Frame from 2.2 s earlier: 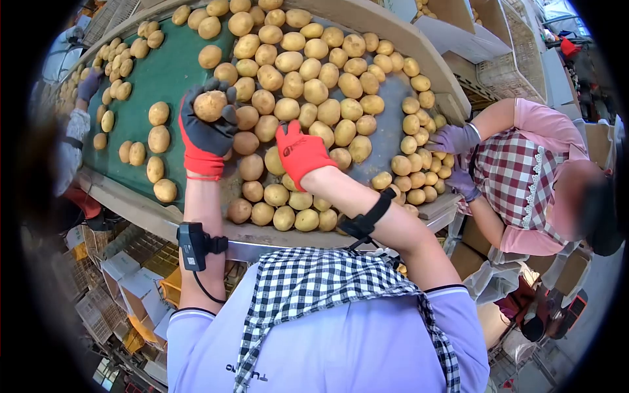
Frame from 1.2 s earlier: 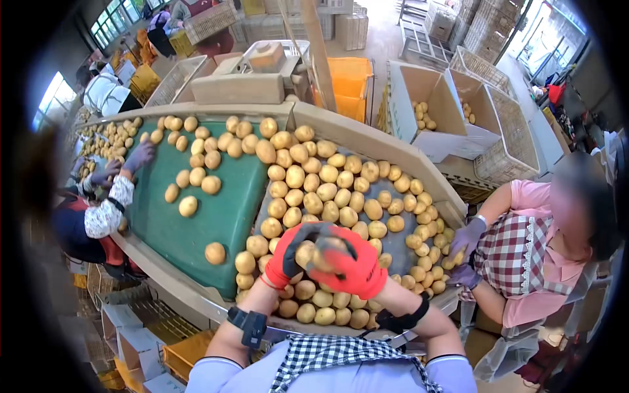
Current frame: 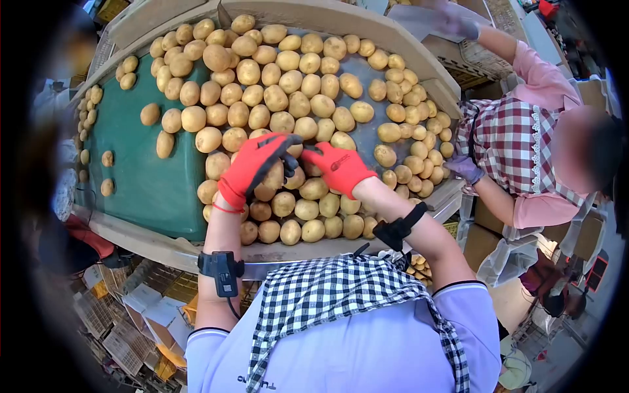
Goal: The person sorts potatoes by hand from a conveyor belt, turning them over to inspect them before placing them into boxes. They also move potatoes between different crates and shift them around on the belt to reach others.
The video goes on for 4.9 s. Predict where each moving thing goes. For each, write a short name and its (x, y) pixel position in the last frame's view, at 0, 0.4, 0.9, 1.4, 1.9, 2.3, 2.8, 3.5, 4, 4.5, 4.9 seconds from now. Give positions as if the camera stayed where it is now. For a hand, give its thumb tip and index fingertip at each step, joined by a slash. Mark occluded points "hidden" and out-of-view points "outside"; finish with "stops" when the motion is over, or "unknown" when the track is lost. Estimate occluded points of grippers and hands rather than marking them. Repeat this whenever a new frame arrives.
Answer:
round tan potato: (272, 177) (280, 170) (252, 145) (252, 144) (301, 176) hidden hidden hidden hidden hidden hidden
large tan potato: (294, 148) (301, 132) (257, 105) (243, 116) (299, 139) hidden hidden hidden hidden hidden hidden
round golden potato: hidden hidden hidden hidden hidden hidden hidden hidden hidden (200, 116) (245, 115)
left hand: (284, 135)/(299, 136) (285, 134)/(304, 124) (219, 98)/(266, 80) (222, 111)/(256, 101) (258, 109)/(312, 115) (247, 114)/(300, 110) (209, 107)/(246, 93) (162, 113)/(190, 89) (268, 165)/(269, 141) (184, 111)/(213, 93) (220, 99)/(246, 89)
right hand: (326, 174)/(308, 151) (313, 118)/(313, 87) (343, 99)/(350, 79) (269, 25)/(270, 1) (294, 183)/(278, 146) unknown

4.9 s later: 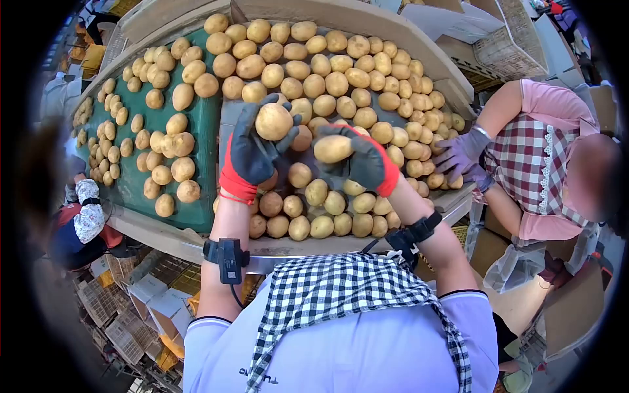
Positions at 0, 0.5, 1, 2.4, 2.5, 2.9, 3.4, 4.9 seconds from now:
round golden potato: (273, 121) (300, 144) (338, 147) hidden hidden hidden hidden hidden
left hand: (248, 104)/(275, 94) (300, 133)/(313, 116) (273, 120)/(300, 118) (227, 121)/(226, 105) (245, 128)/(240, 107) (273, 159)/(268, 123) (290, 177)/(293, 149) (310, 196)/(315, 178)
right hand: (336, 152)/(316, 131) (328, 138)/(333, 108) (327, 142)/(334, 96) (391, 177)/(405, 146) (402, 168)/(419, 142) (329, 186)/(341, 144) (322, 103)/(340, 73) (304, 123)/(297, 94)

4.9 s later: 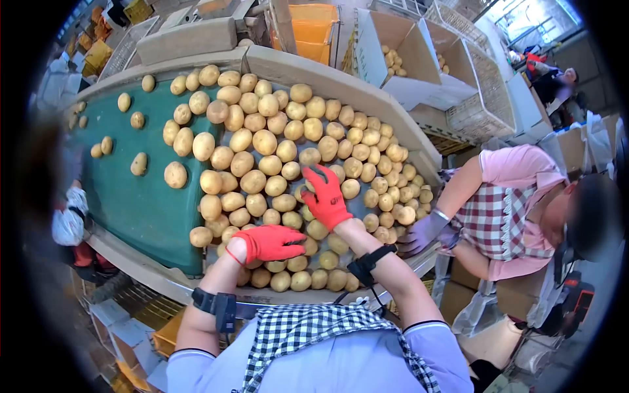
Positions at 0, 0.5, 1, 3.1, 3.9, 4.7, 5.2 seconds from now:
left hand: (302, 252)/(305, 237) (302, 252)/(304, 237) (300, 257)/(304, 248) (265, 194)/(264, 187) (256, 191)/(254, 180) (232, 179)/(230, 173) (243, 184)/(239, 177)
right hand: (300, 189)/(299, 164) (287, 143)/(290, 113) (348, 253)/(351, 228) (339, 195)/(352, 175) (306, 207)/(329, 171) (326, 251)/(333, 217) (356, 230)/(366, 206)

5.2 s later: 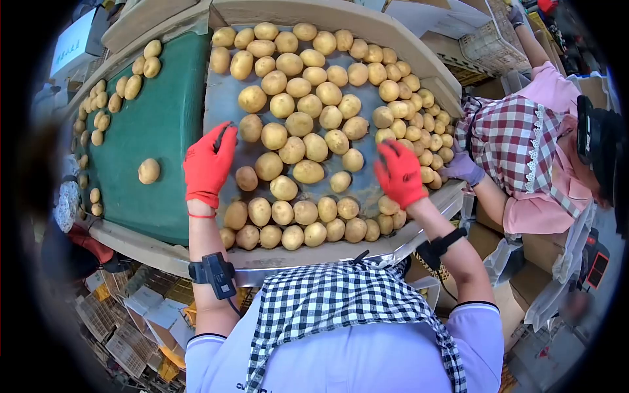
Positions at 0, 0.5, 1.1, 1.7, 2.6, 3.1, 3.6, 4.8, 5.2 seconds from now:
oval tan potato: hidden (375, 128) (324, 186) hidden hidden hidden hidden hidden hidden
pale yellow potato: hidden hidden hidden hidden hidden hidden hidden (311, 113) outside
left hand: (233, 127)/(229, 122) (273, 151)/(270, 131) (322, 211)/(325, 161) (245, 153)/(229, 153) (265, 144)/(252, 150) (254, 139)/(244, 137) (227, 133)/(228, 139) (250, 140)/(244, 131) (255, 148)/(247, 136)
right hand: (372, 164)/(381, 135) (358, 132)/(366, 110) (327, 163)/(321, 161) (333, 160)/(340, 129) (287, 56)/outside (312, 166)/(307, 127) (356, 178)/(370, 142) (321, 97)/(312, 80) (382, 21)/outside

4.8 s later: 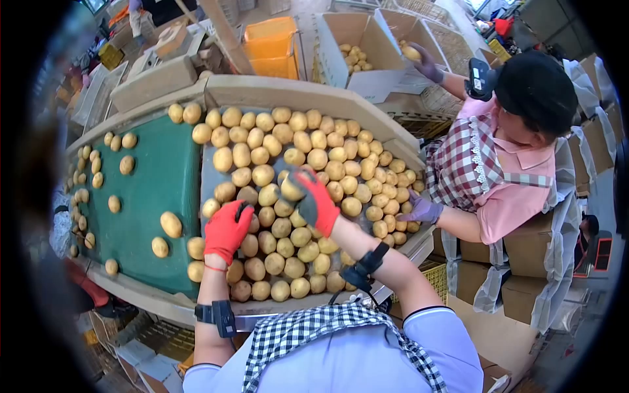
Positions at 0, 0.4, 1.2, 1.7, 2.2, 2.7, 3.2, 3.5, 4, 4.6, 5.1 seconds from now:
pale yellow potato: (293, 187) (363, 62) hidden hidden hidden hidden hidden hidden hidden hidden hidden
plastic-lined cardboard box of potatoes: hidden hidden (411, 214) (411, 214) (411, 214) (411, 214) (407, 206) (399, 207) (386, 258) (384, 308) (382, 313)
left hand: (250, 206)/(245, 200) (254, 212)/(247, 204) (323, 261)/(315, 242) (382, 308)/(391, 288) (396, 311)/(411, 299) (398, 255)/(399, 237) (389, 243)/(388, 235) (383, 253)/(383, 249) (379, 313)/(379, 308) (386, 353)/(385, 349) (347, 321)/(343, 315)
right hand: (299, 175)/(292, 162) (328, 126)/(331, 94) (405, 262)/(417, 245) (390, 299)/(399, 286) (382, 300)/(383, 293) (418, 259)/(424, 246) (407, 238)/(405, 238) (391, 244)/(391, 242) (388, 306)/(385, 306) (391, 351)/(391, 348) (373, 349)/(373, 344)

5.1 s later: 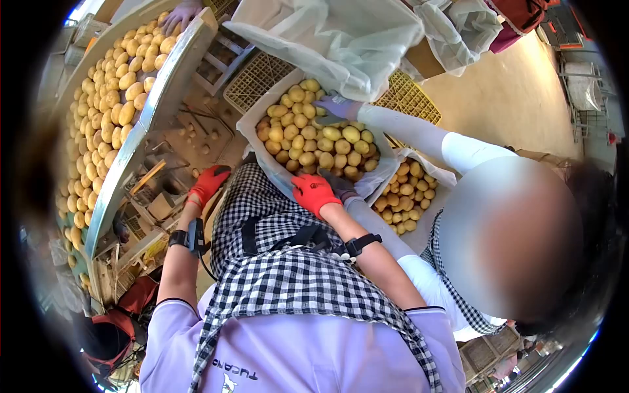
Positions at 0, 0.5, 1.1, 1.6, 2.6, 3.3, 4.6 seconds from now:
handful of potatoes: hidden hidden hidden (285, 119) (378, 223) hidden hidden
left hand: (228, 170)/(229, 167) (285, 132)/(274, 123) (263, 102)/(276, 115) (277, 109)/(288, 110) (366, 231)/(387, 206) (230, 155)/(238, 151) (99, 143)/(97, 127)
right hand: (295, 186)/(295, 179) (301, 138)/(304, 144) (309, 96)/(318, 101) (293, 106)/(296, 108) (393, 228)/(400, 220) (440, 88)/(462, 94) (112, 108)/(112, 92)

